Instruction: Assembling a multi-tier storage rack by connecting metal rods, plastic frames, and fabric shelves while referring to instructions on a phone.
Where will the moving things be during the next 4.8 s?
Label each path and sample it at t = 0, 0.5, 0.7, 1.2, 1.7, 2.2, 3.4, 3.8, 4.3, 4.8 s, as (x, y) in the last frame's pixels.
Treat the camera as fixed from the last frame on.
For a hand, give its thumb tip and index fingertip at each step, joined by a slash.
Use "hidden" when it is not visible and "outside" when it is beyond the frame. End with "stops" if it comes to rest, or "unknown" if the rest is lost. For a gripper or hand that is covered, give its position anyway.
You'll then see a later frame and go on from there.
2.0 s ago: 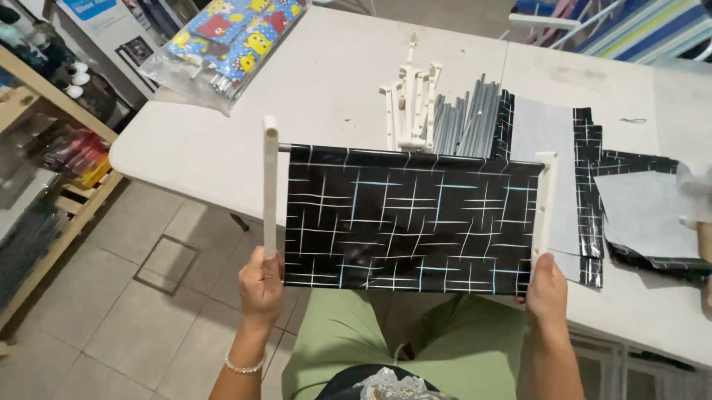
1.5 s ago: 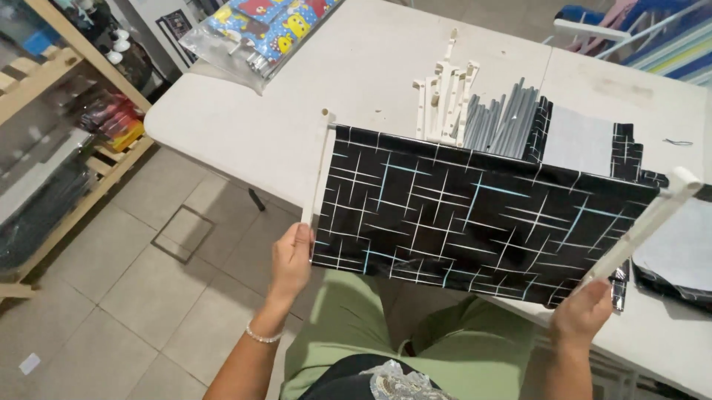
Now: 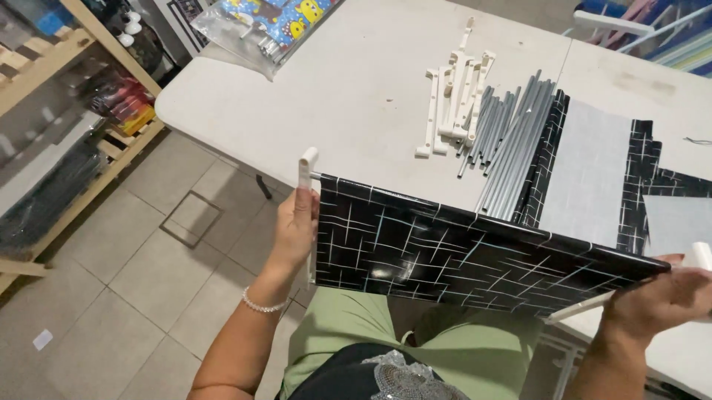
black patterned fabric shelf: (462, 250) (458, 265) (445, 241) (432, 196) (432, 219) (417, 192) (411, 225) (413, 198) (421, 205) (403, 195)
white plastic side frame: (308, 217) (302, 216) (293, 220) (281, 209) (309, 198) (254, 170) (247, 211) (262, 152) (284, 156) (253, 171)
white plastic side frame: (623, 291) (602, 297) (623, 294) (653, 200) (694, 217) (654, 197) (552, 180) (607, 168) (657, 173) (547, 184)
long silver metal rod: (489, 220) (471, 217) (459, 193) (433, 139) (431, 161) (407, 127) (418, 204) (425, 140) (447, 164) (401, 135)
left hand: (303, 186)/(320, 212) (299, 205)/(315, 221) (293, 184)/(308, 209) (259, 178)/(284, 197) (293, 199)/(311, 193) (276, 214)/(285, 223) (279, 224)/(279, 229) (292, 200)/(284, 232) (295, 203)/(284, 231) (273, 216)/(268, 250)
right hand: (703, 276)/(672, 265) (675, 237)/(635, 247) outside/(673, 263) (610, 230)/(598, 216) (627, 268)/(591, 260) (593, 250)/(567, 249) (557, 218)/(531, 234) (594, 233)/(555, 248) (600, 241)/(568, 254) (558, 217)/(542, 240)

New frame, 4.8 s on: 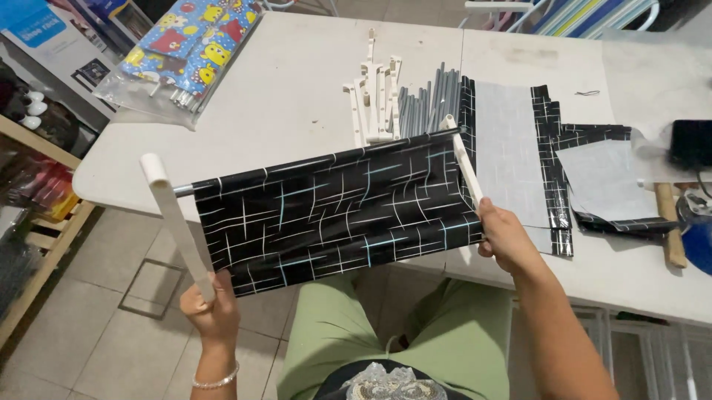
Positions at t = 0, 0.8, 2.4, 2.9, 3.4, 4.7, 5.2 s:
black patterned fabric shelf: (343, 213) (339, 220) (329, 175) (320, 158) (314, 160) stops
white plastic side frame: (180, 233) (201, 240) (211, 165) stops
white plastic side frame: (466, 169) (456, 163) hidden hidden (614, 257) (483, 279) (477, 222)
long silver metal rod: hidden hidden hidden hidden (504, 178) (309, 227) (277, 202)
long silver metal rod: (323, 159) (324, 168) (317, 136) (314, 120) stops
left hand: (216, 272)/(218, 308) (226, 279)/(222, 314) (221, 198)/(229, 217) (206, 188)/(218, 189) (235, 178)/(222, 169) (346, 222)/(352, 252) (364, 228)/(374, 269)

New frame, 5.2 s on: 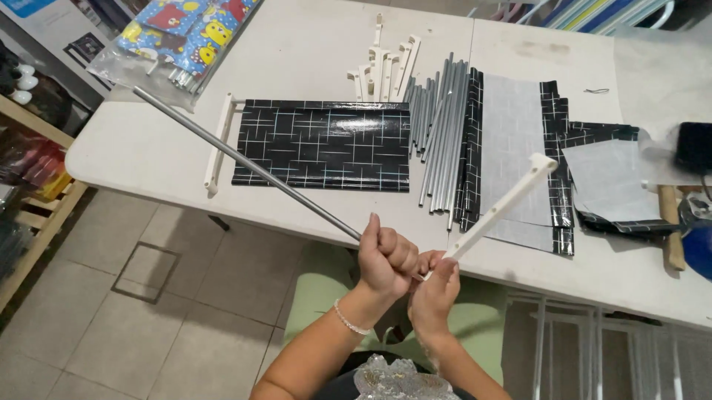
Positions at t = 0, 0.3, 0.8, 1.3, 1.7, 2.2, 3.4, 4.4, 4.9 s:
black patterned fabric shelf: (323, 144) (323, 144) (323, 144) (323, 144) (323, 144) (319, 145) (309, 198) (580, 267) outside
white plastic side frame: (219, 142) (219, 142) (219, 142) (219, 142) (219, 142) (219, 142) (219, 142) (176, 260) (210, 284)
white plastic side frame: (489, 217) (491, 282) (454, 221) (556, 231) (544, 246) (476, 138) (405, 72) stops
long silver metal rod: (284, 187) (318, 203) (279, 178) (384, 131) (442, 144) hidden hidden hidden hidden
long silver metal rod: (322, 104) (322, 104) (322, 104) (322, 104) (322, 104) (322, 104) (340, 155) (324, 213) (336, 174)
left hand: (373, 218)/(381, 260) (367, 214)/(379, 249) (373, 216)/(377, 257) (397, 198)/(393, 188) (440, 191)/(431, 171) (392, 201)/(399, 191) (370, 270)/(377, 259) (157, 205)/(159, 229) (162, 230)/(170, 259)
right hand: (455, 264)/(432, 271) (437, 284)/(431, 280) (446, 251)/(424, 267) (523, 268)/(501, 275) (502, 282)/(494, 276) (456, 201)/(468, 182) (358, 166)/(370, 162) (651, 238)/(656, 229) (644, 110)/(642, 134)

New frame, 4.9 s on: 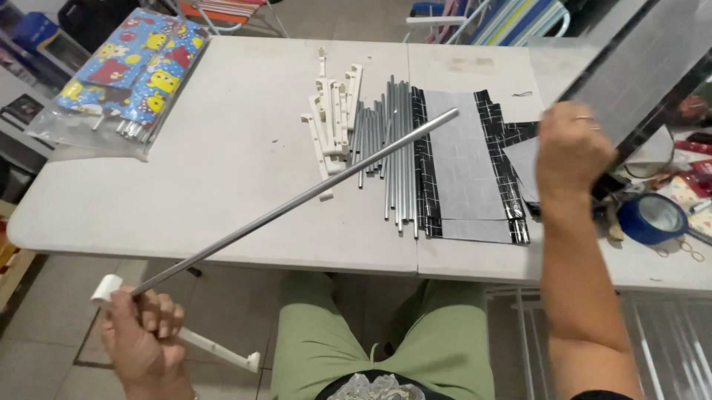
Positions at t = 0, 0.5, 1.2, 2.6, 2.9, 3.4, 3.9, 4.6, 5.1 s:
black patterned fabric shelf: (651, 72) (473, 164) (468, 157) (468, 157) (468, 157) (468, 157) (468, 157) (466, 153) (530, 108)
white plastic side frame: (184, 333) (191, 349) (277, 316) (262, 304) (328, 285) (292, 187) (305, 161) stops
long silver metal rod: (300, 200) (319, 222) (419, 219) (422, 175) (409, 161) (395, 161) (387, 174) hidden hidden
stack of black fabric shelves: (467, 164) (467, 164) (467, 164) (467, 164) (467, 164) (467, 164) (467, 164) (467, 158) (537, 113)
left hand: (125, 286)/(137, 315) (142, 306)/(155, 316) (258, 252)/(273, 267) (275, 357)/(273, 333) (375, 342)/(374, 336) (328, 226)/(323, 232) (313, 195)/(315, 190) (393, 227)/(398, 213) (491, 206)/(454, 151)
right hand: (562, 105)/(565, 126) (426, 168)/(427, 160) (445, 218)/(457, 199) (429, 208)/(429, 187) (411, 185)/(413, 165) (410, 212)/(415, 189) (504, 224)/(520, 212) (496, 198)/(512, 185) (477, 228)/(484, 212)

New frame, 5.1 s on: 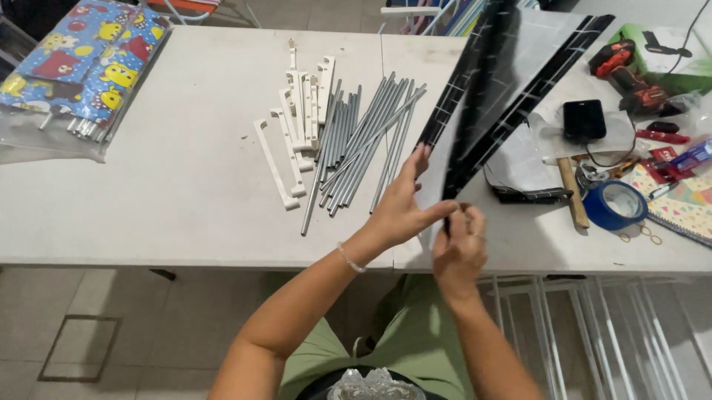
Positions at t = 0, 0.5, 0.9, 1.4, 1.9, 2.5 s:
stack of black fabric shelves: (495, 111) (478, 178) (456, 182) (519, 140) (516, 150) (467, 157)
left hand: (455, 204)/(420, 148) (414, 219)/(423, 203) (410, 194)/(421, 170) (424, 192)/(417, 171) (437, 185)/(418, 170) (419, 203)/(405, 183)
right hand: (446, 225)/(451, 209) (493, 209)/(519, 182) (521, 201)/(530, 184) (502, 203)/(539, 193) (521, 195)/(548, 182) (511, 204)/(524, 195)

